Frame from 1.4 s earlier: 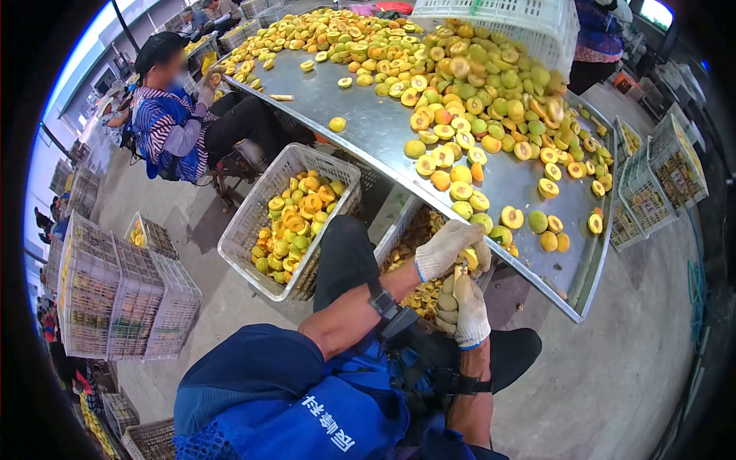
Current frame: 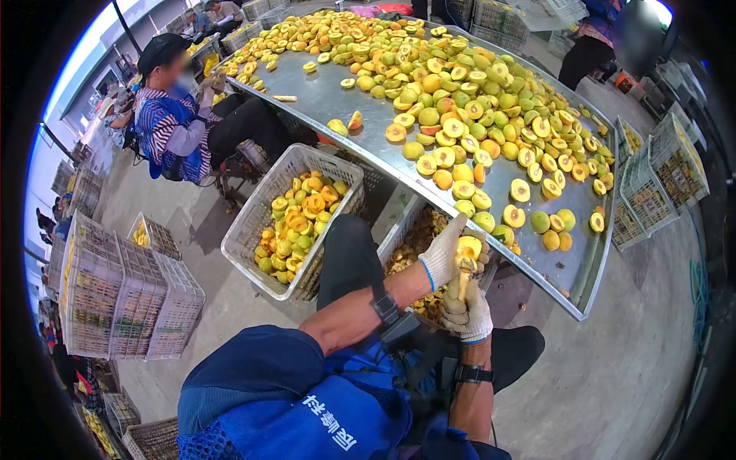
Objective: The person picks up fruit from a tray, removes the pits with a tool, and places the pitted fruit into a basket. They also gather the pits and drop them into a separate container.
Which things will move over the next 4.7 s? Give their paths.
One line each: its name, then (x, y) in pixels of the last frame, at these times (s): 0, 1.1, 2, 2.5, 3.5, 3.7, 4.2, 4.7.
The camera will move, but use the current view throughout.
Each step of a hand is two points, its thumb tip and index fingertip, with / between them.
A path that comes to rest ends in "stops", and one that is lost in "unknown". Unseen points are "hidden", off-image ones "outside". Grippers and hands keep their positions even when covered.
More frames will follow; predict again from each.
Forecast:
small pitting knife: (465, 276) (475, 266) (462, 276) (459, 266) (448, 278) (450, 285) (467, 286) (465, 281)
yellow peach half: (468, 248) (459, 251) (280, 196) hidden hidden hidden hidden hidden
left hand: (465, 216)/(483, 239) (454, 237)/(467, 240) (276, 176)/(283, 179) (463, 255)/(463, 243) (465, 251)/(455, 259) (469, 212)/(462, 212) (491, 201)/(478, 188) (487, 208)/(486, 195)
right hand: (477, 277)/(455, 290) (459, 260)/(461, 257) (459, 278)/(460, 279) (454, 272)/(451, 276) (445, 284)/(440, 296) (446, 289)/(443, 298) (462, 288)/(455, 294) (461, 284)/(453, 289)

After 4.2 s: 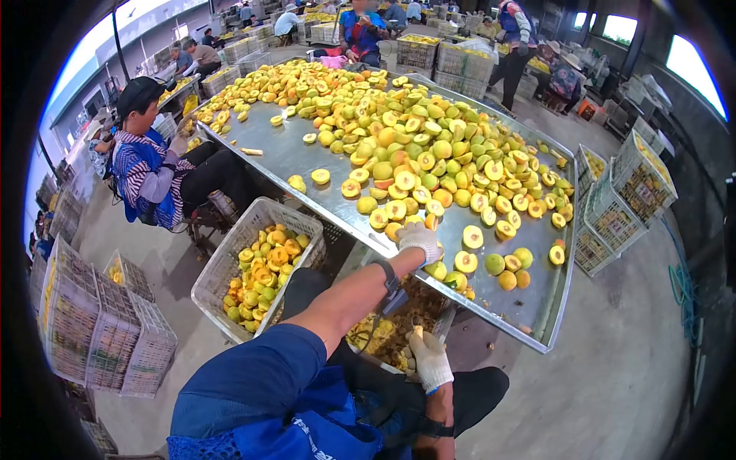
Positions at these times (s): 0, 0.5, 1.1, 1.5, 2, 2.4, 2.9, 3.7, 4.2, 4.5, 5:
small pitting knife: (417, 332) (415, 328) (430, 303) (422, 301) (415, 305) (418, 307) (418, 310) (405, 328) (411, 324) (417, 321) (420, 320)
yellow-green peach half: (434, 248) (436, 247) (416, 275) (417, 290) (410, 293) (413, 294) (415, 296) (413, 312) (408, 301) (395, 290) hidden
left hand: (441, 249)/(429, 237) (436, 257)/(434, 244) (423, 285)/(425, 266) (411, 270)/(427, 275) (395, 266)/(416, 280) (396, 266)/(422, 284) (400, 267)/(420, 286) (428, 290)/(428, 311) (413, 271)/(422, 295) (399, 280)/(405, 276) (299, 217)/(295, 213)
right hand: (413, 335)/(407, 340) (411, 331)/(404, 336) (429, 312)/(420, 317) (418, 312)/(416, 307) (408, 314)/(417, 302) (409, 318)/(409, 313) (412, 321)/(416, 310) (416, 323)/(399, 335) (422, 321)/(404, 339) (423, 321)/(412, 336) (420, 324)/(412, 334)

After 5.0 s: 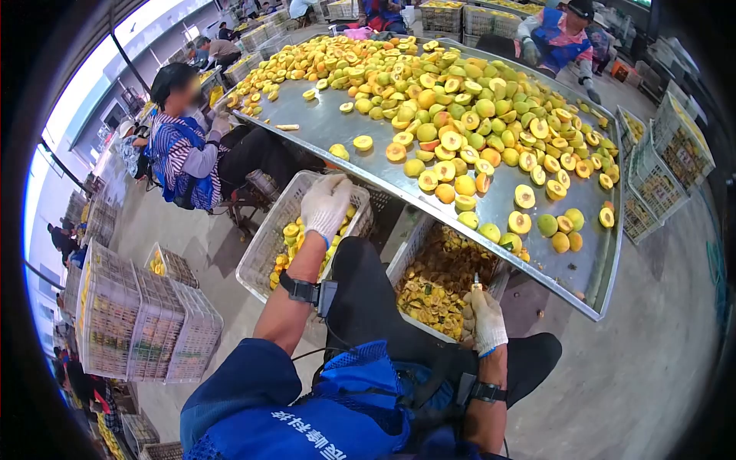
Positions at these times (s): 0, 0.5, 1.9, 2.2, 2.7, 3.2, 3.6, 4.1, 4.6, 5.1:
small pitting knife: (476, 284) (485, 294) (472, 270) (469, 274) (470, 277) (467, 279) (464, 278) (464, 279) (455, 280) (448, 284)
yellow-green peach half: (489, 232) hidden (467, 256) (465, 259) (467, 260) (467, 261) (459, 261) (460, 264) (456, 266) (455, 270)
left hand: (346, 182)/(341, 179) (503, 243)/(496, 231) (448, 232)/(471, 238) (447, 233)/(470, 242) (447, 233)/(471, 245) (452, 233)/(471, 246) (440, 235)/(463, 247) (440, 236)/(468, 252) (447, 234)/(466, 255) (452, 236)/(465, 264)
right hand: (477, 288)/(468, 299) (484, 300)/(475, 310) (466, 278)/(471, 269) (459, 286)/(459, 282) (461, 283)/(466, 277) (459, 286)/(461, 276) (455, 286)/(460, 277) (454, 287)/(457, 279) (447, 289)/(447, 286) (444, 290)/(441, 302)

